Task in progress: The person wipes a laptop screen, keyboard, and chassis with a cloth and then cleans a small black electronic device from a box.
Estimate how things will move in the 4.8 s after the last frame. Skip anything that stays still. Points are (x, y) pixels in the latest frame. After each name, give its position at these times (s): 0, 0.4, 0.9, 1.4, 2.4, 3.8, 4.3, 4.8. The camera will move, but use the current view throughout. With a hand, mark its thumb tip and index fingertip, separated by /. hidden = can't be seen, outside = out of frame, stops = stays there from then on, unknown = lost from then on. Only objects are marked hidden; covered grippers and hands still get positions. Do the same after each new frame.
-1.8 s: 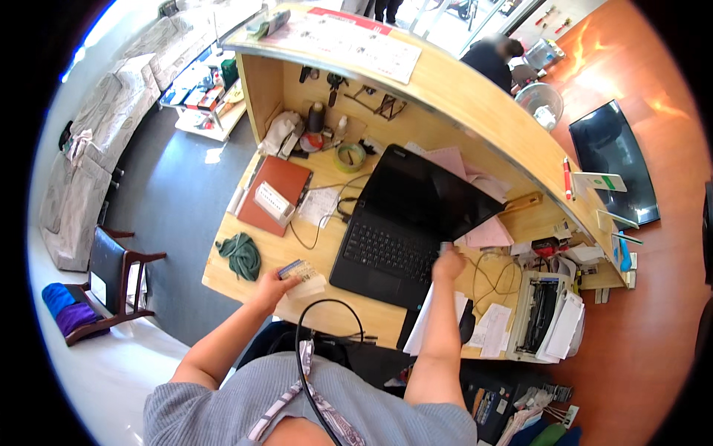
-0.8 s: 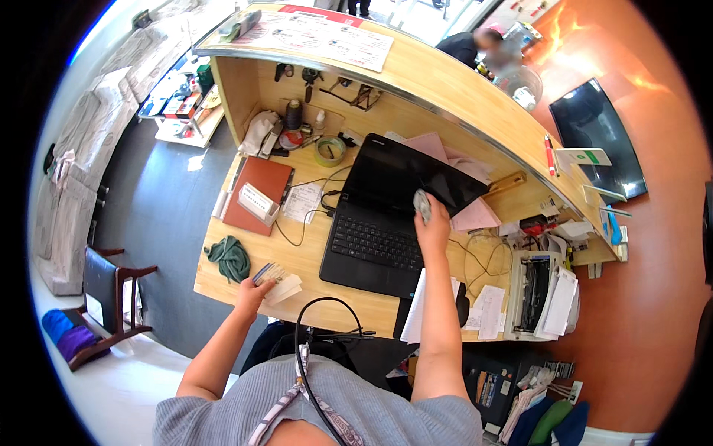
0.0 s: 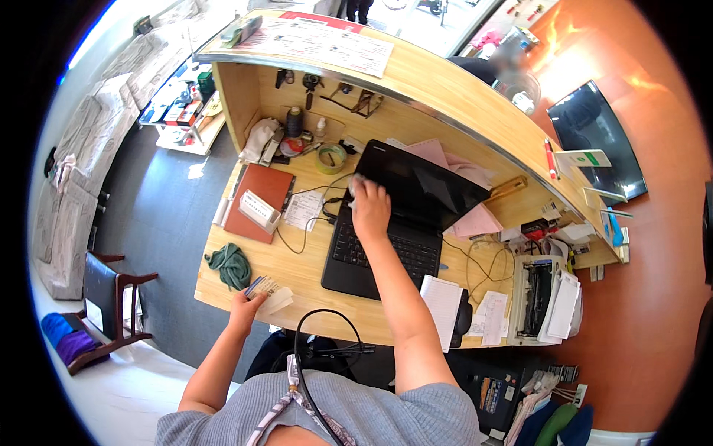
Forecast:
light grey cloth: (356, 186) (448, 184) (390, 141) (507, 227) (460, 239) (374, 206) (425, 246) (388, 239)
small clear box of cards: (269, 294) (309, 285) (345, 281) (306, 276) (321, 289) (330, 292) (335, 291) (321, 284)
left hand: (265, 293)/(266, 290) (305, 284)/(305, 279) (339, 281)/(334, 278) (304, 277)/(302, 270) (314, 289)/(312, 285) (326, 301)/(321, 294) (329, 299)/(323, 293) (318, 285)/(313, 282)
right hand: (358, 197)/(356, 182) (450, 196)/(453, 173) (397, 156)/(395, 134) (501, 227)/(513, 219) (452, 240)/(467, 234) (376, 212)/(372, 206) (423, 243)/(430, 236) (406, 232)/(396, 219)

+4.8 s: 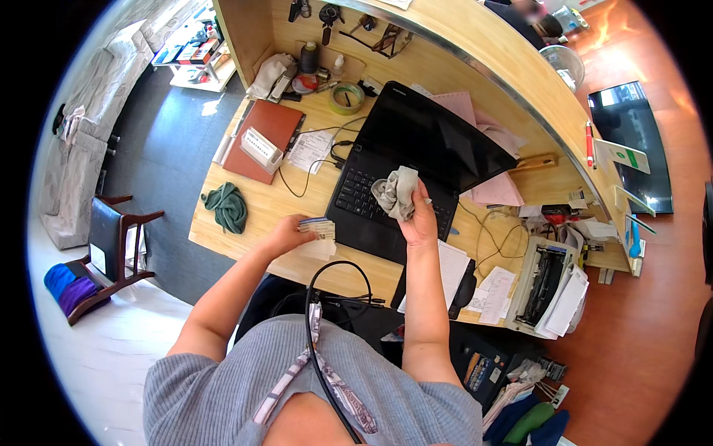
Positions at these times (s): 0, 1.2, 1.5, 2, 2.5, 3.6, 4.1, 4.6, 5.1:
light grey cloth: (397, 193) (381, 210) (386, 213) (435, 206) (497, 165) (403, 152) (385, 119) (478, 199) (461, 199)
small clear box of cards: (319, 234) (299, 233) stops
left hand: (317, 234)/(313, 230) (362, 185)/(374, 182) (383, 215)/(385, 192) (382, 145)/(378, 113) (408, 81)/(416, 86) (400, 78)/(407, 83) stops
right hand: (418, 188)/(409, 173) (395, 224)/(395, 212) (385, 225)/(394, 215) (440, 203)/(449, 196) (483, 160)/(497, 166) (397, 163)/(401, 156) (370, 133)/(371, 123) (472, 206)/(473, 197) (454, 203)/(462, 194)

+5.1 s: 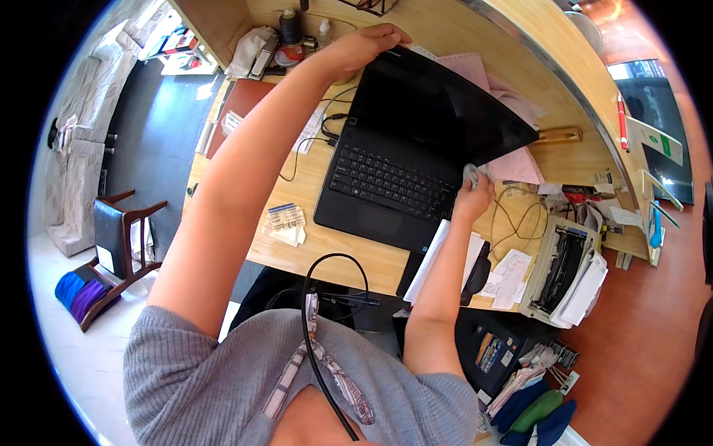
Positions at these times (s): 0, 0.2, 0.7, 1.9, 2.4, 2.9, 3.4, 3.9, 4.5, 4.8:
light grey cloth: (475, 176) (437, 158) (404, 186) (437, 315) (478, 191) (406, 143) (421, 230) (374, 222) (502, 287) (466, 248)
stack of white lined paper: (443, 263) (443, 263) (443, 263) (445, 268) (409, 291) (403, 299) (413, 303) (404, 304) (406, 318) (401, 318)
left hand: (400, 36)/(411, 42) (403, 38)/(413, 44) (400, 31)/(410, 33) (428, 276)/(422, 262) (388, 298)/(402, 290) (381, 301)/(400, 292) (380, 300)/(399, 294) (382, 297)/(401, 293) (383, 314)/(410, 310) (376, 305)/(391, 303)
right hand: (466, 179)/(475, 170) (425, 162)/(436, 150) (394, 198)/(392, 186) (447, 310)/(452, 305) (472, 191)/(482, 181) (407, 158)/(402, 148) (419, 254)/(409, 242) (372, 247)/(361, 233) (511, 281)/(520, 275) (465, 248)/(476, 239)

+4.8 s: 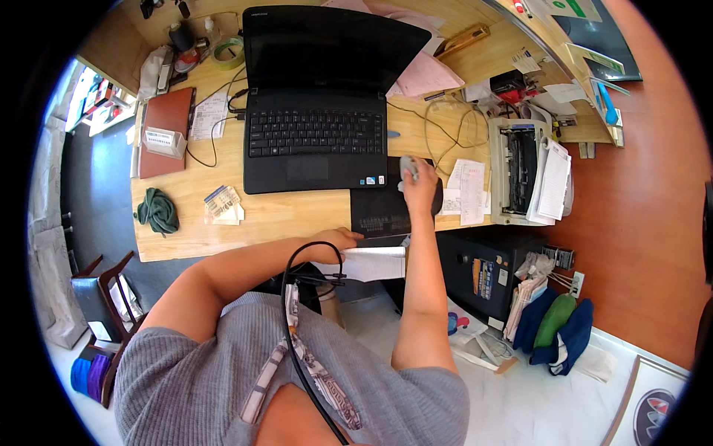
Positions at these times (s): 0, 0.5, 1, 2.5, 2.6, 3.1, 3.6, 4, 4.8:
light grey cloth: (409, 171) (414, 174) (414, 174) (408, 225) (420, 228) (458, 204) (439, 203) (439, 173) (441, 190)
stack of white lined paper: (370, 262) (338, 212) (288, 155) stops
black computer mouse: (437, 196) (437, 196) (437, 196) (437, 196) (437, 196) (437, 196) (421, 191) (418, 169) (428, 173)
left hand: (339, 258)/(354, 251) (302, 225)/(310, 213) (267, 171)/(261, 145) (357, 218)/(369, 211) (359, 217)/(368, 212) (414, 216)/(416, 201) (418, 165)/(434, 179) (410, 157)/(425, 165) (424, 152)/(433, 155)
right hand: (407, 172)/(415, 159) (398, 184)/(402, 169) (398, 183)/(404, 168) (391, 241)/(396, 227) (398, 238)/(406, 224) (454, 205)/(463, 200) (443, 195)/(446, 190) (418, 180)/(429, 164) (440, 185)/(452, 181)

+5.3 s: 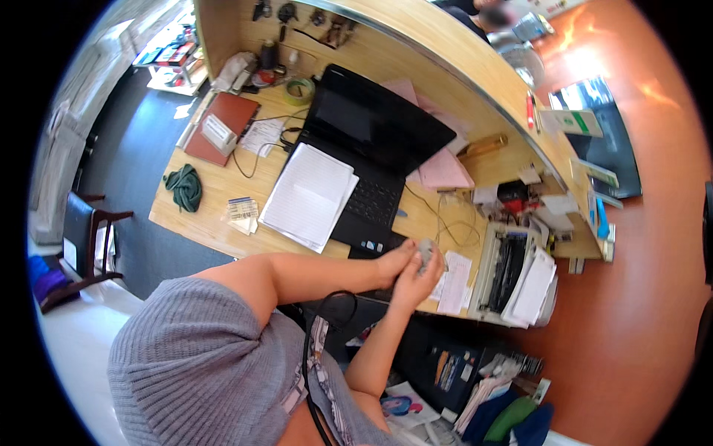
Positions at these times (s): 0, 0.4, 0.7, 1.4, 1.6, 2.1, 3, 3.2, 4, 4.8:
light grey cloth: (427, 256) (407, 294) (409, 256) (418, 251) (408, 292) (399, 298) (438, 307) (439, 309) (393, 271) (415, 206)
black computer mouse: (416, 259) (393, 247) (381, 265) (383, 268) (382, 269) (382, 268) (409, 291) stops
left hand: (418, 242)/(425, 250) (401, 240)/(405, 243) (382, 272)/(385, 266) (382, 278)/(385, 267) (383, 280)/(386, 268) (386, 278)/(388, 267) (409, 293)/(407, 271) (394, 286)/(406, 266) (359, 251)/(373, 246) (363, 253)/(380, 249)
right hand: (419, 254)/(433, 246) (405, 294)/(421, 288) (395, 264)/(403, 251) (405, 256)/(417, 246) (394, 294)/(409, 284) (390, 310)/(401, 297) (437, 307)/(445, 306) (436, 308)/(443, 304) (393, 270)/(404, 268) (404, 212)/(411, 202)

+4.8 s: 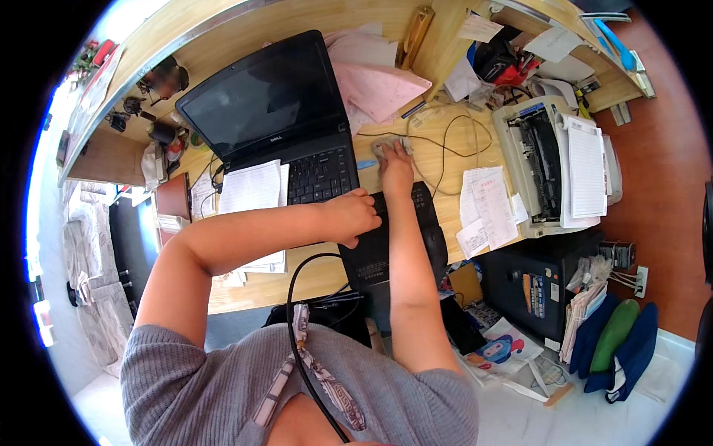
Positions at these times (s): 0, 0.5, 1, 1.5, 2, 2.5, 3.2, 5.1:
light grey cloth: (391, 147) (395, 159) (336, 234) (363, 209) (265, 251) (405, 213) (354, 241) (415, 210)
left hand: (349, 241)/(366, 225) (340, 249)/(354, 233) (337, 239)/(349, 227) (342, 236)/(354, 223) (347, 236)/(358, 222) (352, 238)/(364, 226) (354, 233)/(368, 218) (388, 226)/(389, 222)
right hand: (383, 161)/(384, 146) (391, 168)/(390, 156) (301, 229)/(300, 219) (340, 213)/(340, 199) (267, 267)/(260, 251) (393, 231)/(396, 211) (342, 240)/(344, 228) (392, 214)/(408, 200)

